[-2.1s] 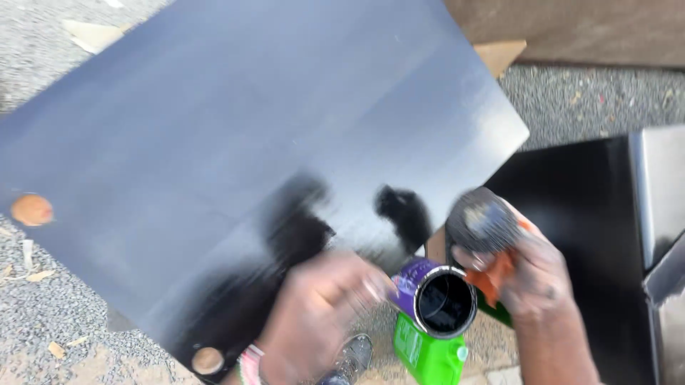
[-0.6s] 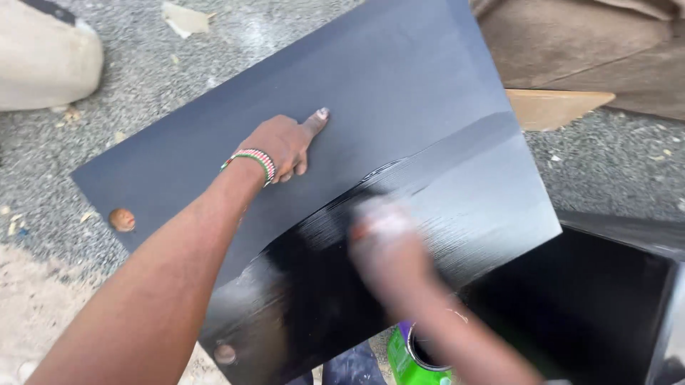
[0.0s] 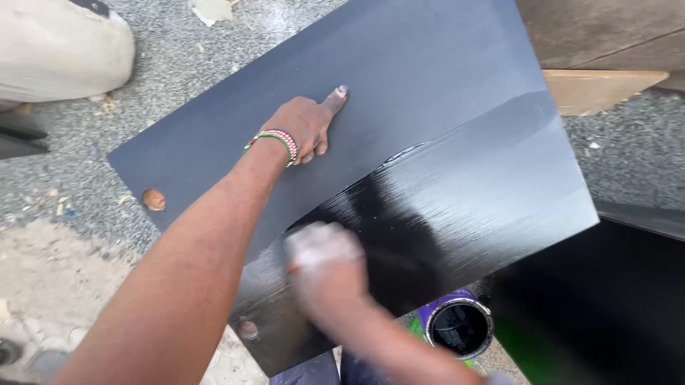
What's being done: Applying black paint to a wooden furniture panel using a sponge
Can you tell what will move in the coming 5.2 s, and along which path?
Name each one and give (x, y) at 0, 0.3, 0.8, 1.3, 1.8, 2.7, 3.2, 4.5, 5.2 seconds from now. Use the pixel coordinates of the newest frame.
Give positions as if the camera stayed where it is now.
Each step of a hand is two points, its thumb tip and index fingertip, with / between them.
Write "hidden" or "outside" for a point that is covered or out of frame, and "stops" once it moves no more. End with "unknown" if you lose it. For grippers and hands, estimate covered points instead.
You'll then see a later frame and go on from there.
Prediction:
orange cloth-wrapped sponge with black paint: (298, 250) (541, 103) (435, 150) (255, 251) (407, 143) (457, 349) (440, 311) (453, 349) (166, 314)
left hand: (340, 107)/(334, 113) (343, 91)/(326, 151) (335, 88)/(308, 142) (333, 84)/(309, 137) (329, 85)/(309, 142) (408, 375)/(412, 378) (423, 357)/(417, 346) (368, 373)/(384, 360) (62, 264)/(95, 246)
right hand: (304, 255)/(304, 250) (541, 112)/(538, 115) (443, 158)/(444, 161) (247, 253)/(248, 248) (403, 141)/(408, 139) (456, 352)/(462, 346) (440, 312)/(444, 306) (456, 339)/(442, 322) (178, 313)/(176, 304)

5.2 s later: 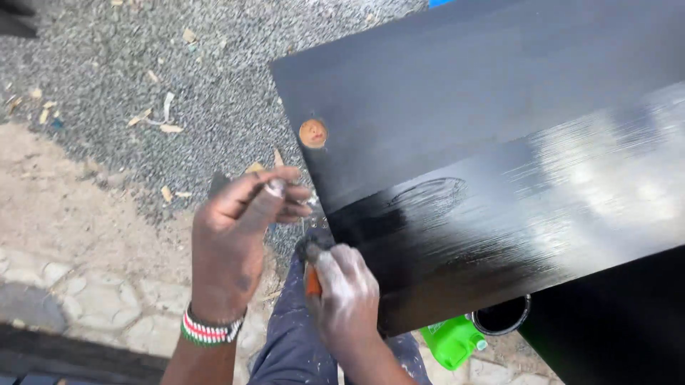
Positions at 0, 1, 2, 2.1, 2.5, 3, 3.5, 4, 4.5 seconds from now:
orange cloth-wrapped sponge with black paint: (315, 262) (292, 249) outside outside (408, 179) (358, 212) (307, 245) (541, 320) (508, 328)
left hand: (276, 188)/(295, 173) (319, 144)/(339, 131) (508, 11)/outside (496, 13)/outside (492, 18)/outside outside outside/(466, 7) (503, 330)/(515, 317) (506, 347)/(495, 323)
right hand: (329, 263)/(327, 253) (311, 262)/(306, 257) outside outside (414, 196)/(415, 166) unknown

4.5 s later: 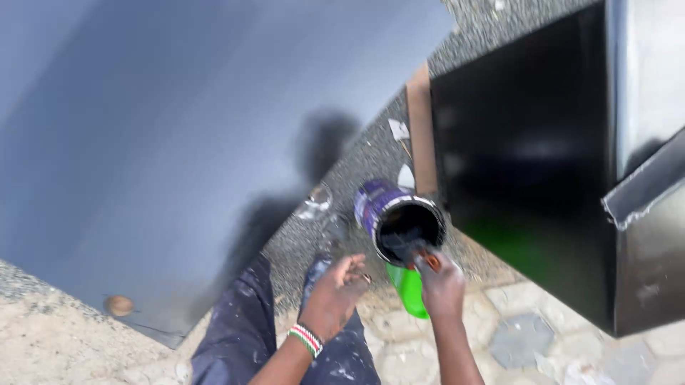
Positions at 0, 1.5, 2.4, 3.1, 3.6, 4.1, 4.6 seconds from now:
orange cloth-wrapped sponge with black paint: (415, 252) (402, 246) (240, 21) outside outside (99, 42) outside
left hand: (367, 279)/(366, 258) (379, 260)/(371, 237) outside outside outside outside outside
right hand: (417, 258)/(421, 252) (403, 239)/(402, 237) outside outside (29, 115)/outside (118, 28)/(113, 30) outside

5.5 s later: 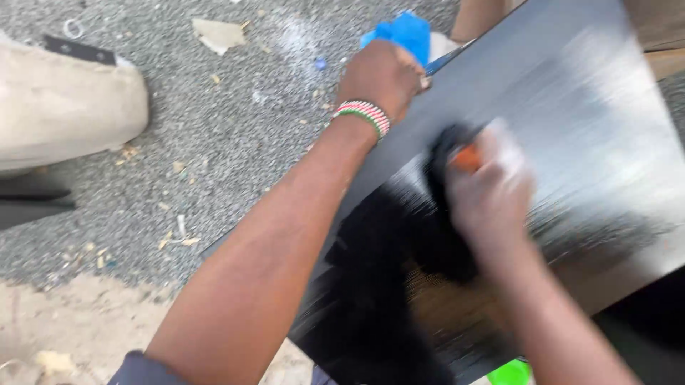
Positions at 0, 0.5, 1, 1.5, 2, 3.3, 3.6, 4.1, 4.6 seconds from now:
orange cloth-wrapped sponge with black paint: (458, 153) (264, 359) (585, 365) (557, 376) (533, 358) (533, 321) (518, 272) (521, 226) (516, 273)
white rag: (442, 45) (442, 45) (442, 45) (442, 45) (442, 45) (442, 45) (442, 45) (442, 45) (540, 209)
left hand: (427, 85)/(421, 93) (340, 128)/(336, 125) outside outside outside/(520, 368) (547, 339)/(537, 327) (521, 280)/(518, 277) (527, 236)/(518, 227) (523, 283)/(509, 265)
right hand: (470, 157)/(479, 162) (274, 359)/(268, 349) (579, 366)/(586, 353) (557, 384)/(564, 375) (532, 363)/(536, 351) (530, 322)/(531, 319) (552, 245)/(537, 246) (480, 165)/(466, 156) (531, 202)/(530, 189)

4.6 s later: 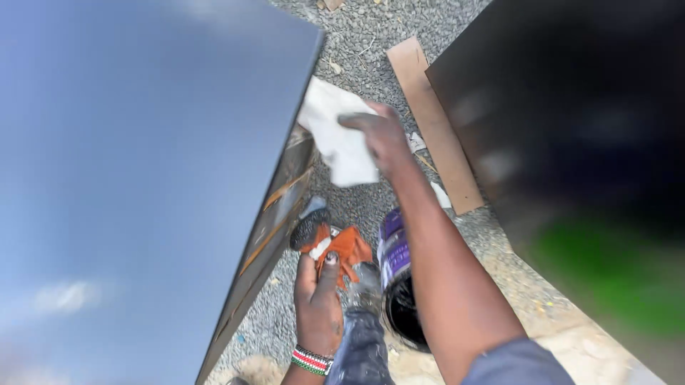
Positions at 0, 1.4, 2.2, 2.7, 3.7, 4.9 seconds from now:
orange cloth-wrapped sponge with black paint: (327, 242) outside (439, 333) (438, 263) (440, 321) (442, 275)
white rag: (338, 130) outside hidden hidden hidden hidden
left hand: (331, 254)/(327, 232) outside outside (374, 367)/(360, 321) (391, 350)/(383, 312) (374, 348)/(372, 314)
right hand: (341, 126)/(352, 107) outside (427, 339)/(447, 323) (439, 269)/(441, 255) (445, 318)/(440, 313) (441, 284)/(440, 279)

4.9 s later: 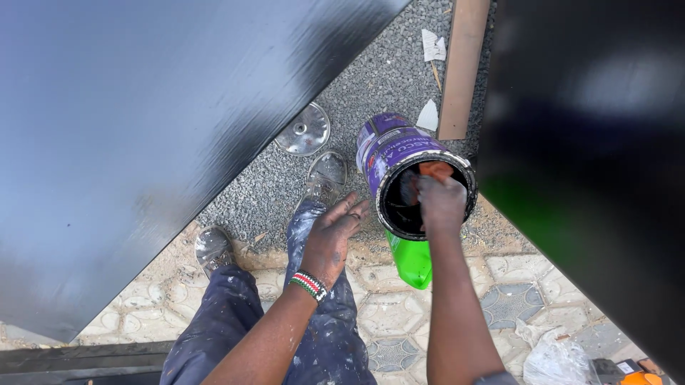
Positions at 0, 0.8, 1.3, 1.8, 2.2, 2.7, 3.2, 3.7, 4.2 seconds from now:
orange cloth-wrapped sponge with black paint: (422, 181) (410, 198) (414, 205) (409, 205) (416, 179) (417, 193) (409, 205) (402, 212) (408, 205)
right hand: (418, 188)/(417, 184) (405, 201)/(412, 205) (409, 207)/(415, 211) (416, 183)/(414, 197) (413, 183)/(424, 170) (422, 189)/(421, 184) (413, 202)/(415, 193) (408, 212)/(405, 208) (410, 205)/(414, 192)

